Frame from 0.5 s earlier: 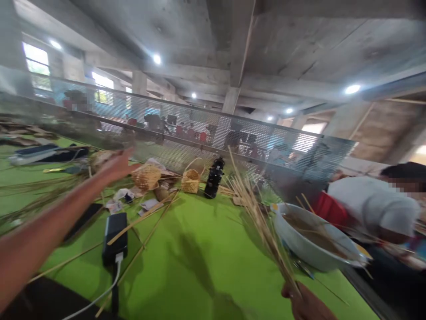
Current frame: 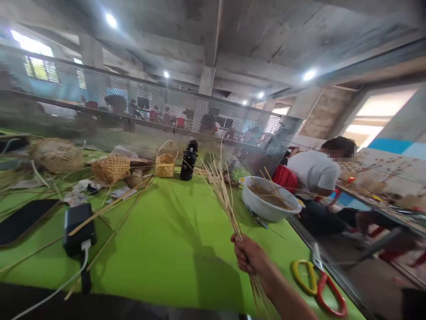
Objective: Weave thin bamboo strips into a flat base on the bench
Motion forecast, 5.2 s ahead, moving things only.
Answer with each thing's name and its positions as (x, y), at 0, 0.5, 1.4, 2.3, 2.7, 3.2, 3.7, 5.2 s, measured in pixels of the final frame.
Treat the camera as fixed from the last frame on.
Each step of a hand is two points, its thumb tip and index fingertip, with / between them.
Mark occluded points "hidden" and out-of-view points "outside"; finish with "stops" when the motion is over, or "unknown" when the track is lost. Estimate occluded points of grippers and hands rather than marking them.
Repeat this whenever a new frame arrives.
large bundle of bamboo strips: (234, 227) (229, 226) (182, 216) (192, 221) (181, 213) (179, 211) (183, 217) (193, 221)
right hand: (235, 236)/(232, 241) (223, 224)/(221, 225) (200, 211)/(200, 221) (226, 201)/(229, 201) (233, 199)/(233, 200) (282, 192)/(282, 190) (227, 195)/(225, 195) (222, 204)/(222, 203)

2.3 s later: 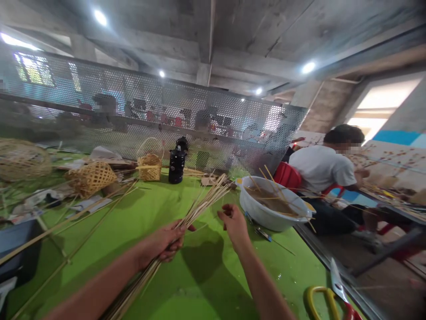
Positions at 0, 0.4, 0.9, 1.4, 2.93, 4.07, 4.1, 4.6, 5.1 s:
large bundle of bamboo strips: (170, 242) (158, 230) (155, 227) (157, 238) (171, 241) (173, 226) (173, 227) hidden hidden
small bunch of thin bamboo strips: hidden hidden hidden hidden (204, 223) (211, 238) (211, 237) (227, 228) (224, 233)
left hand: (188, 226)/(193, 230) (175, 212)/(178, 214) (173, 211)/(176, 213) (177, 214)/(183, 222) (187, 231)/(190, 225) (183, 229)/(184, 216) (183, 229)/(184, 216) unknown
right hand: (217, 211)/(222, 209) (226, 208)/(226, 208) (288, 199)/(287, 196) (215, 205)/(214, 204) (210, 217)/(210, 215) (224, 204)/(219, 203) (224, 204)/(220, 204) (241, 198)/(228, 202) (257, 197)/(249, 200)

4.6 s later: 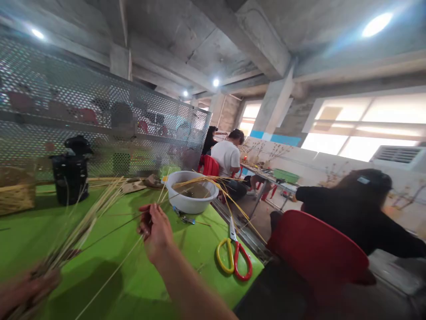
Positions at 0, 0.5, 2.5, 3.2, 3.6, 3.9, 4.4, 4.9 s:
large bundle of bamboo strips: hidden hidden hidden (40, 303) (36, 307) (40, 306) (44, 311) (44, 308)
small bunch of thin bamboo strips: (138, 242) (136, 249) (132, 262) (127, 261) (130, 263) (133, 260) (134, 260) (136, 262)
right hand: (152, 203)/(141, 211) (168, 197)/(164, 202) (121, 226)/(131, 231) (123, 226)/(123, 230) (141, 215)/(140, 225) (128, 223)/(134, 229) (118, 232)/(128, 235) (134, 222)/(140, 225)

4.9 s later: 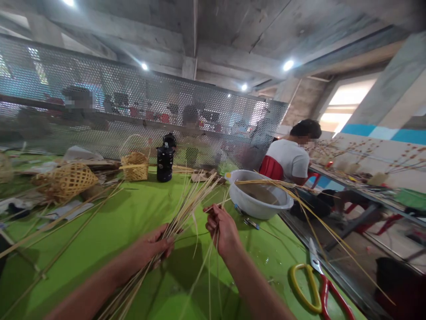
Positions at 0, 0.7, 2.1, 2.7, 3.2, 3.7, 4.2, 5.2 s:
left hand: (177, 237)/(181, 232) (177, 240)/(181, 234) (179, 242)/(182, 234) (180, 251)/(184, 241) (178, 240)/(181, 232) (177, 239)/(181, 230) (178, 237)/(181, 232) (179, 247)/(183, 237)
right hand: (213, 205)/(215, 209) (221, 199)/(218, 209) (212, 204)/(216, 207) (211, 203)/(215, 208) (212, 204)/(216, 208) (212, 203)/(215, 207) (213, 203)/(212, 206) (225, 193)/(221, 207)

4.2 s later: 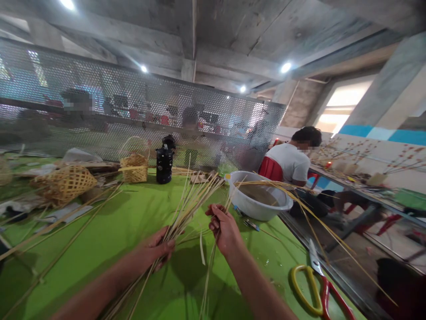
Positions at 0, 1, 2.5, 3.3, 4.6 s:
large bundle of bamboo strips: (164, 243) (161, 250) (112, 231) (96, 252) (96, 252)
small bunch of thin bamboo strips: (216, 239) (214, 235) (291, 217) (200, 195) (221, 188)
left hand: (177, 239)/(181, 233) (178, 249)/(182, 239) (137, 209)/(132, 196) (207, 177)/(216, 190) (219, 218)/(218, 225)
right hand: (212, 205)/(211, 208) (224, 194)/(220, 209) (401, 158)/(365, 168) (250, 240)/(228, 225) (235, 233)/(228, 218)

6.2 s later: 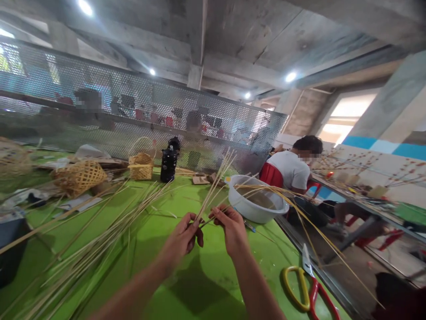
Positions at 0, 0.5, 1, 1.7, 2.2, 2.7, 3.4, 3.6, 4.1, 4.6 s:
right hand: (213, 209)/(214, 211) (211, 215)/(213, 216) (212, 216)/(213, 216) (211, 215)/(211, 216) (211, 215)/(209, 215) (212, 214)/(212, 218) stops

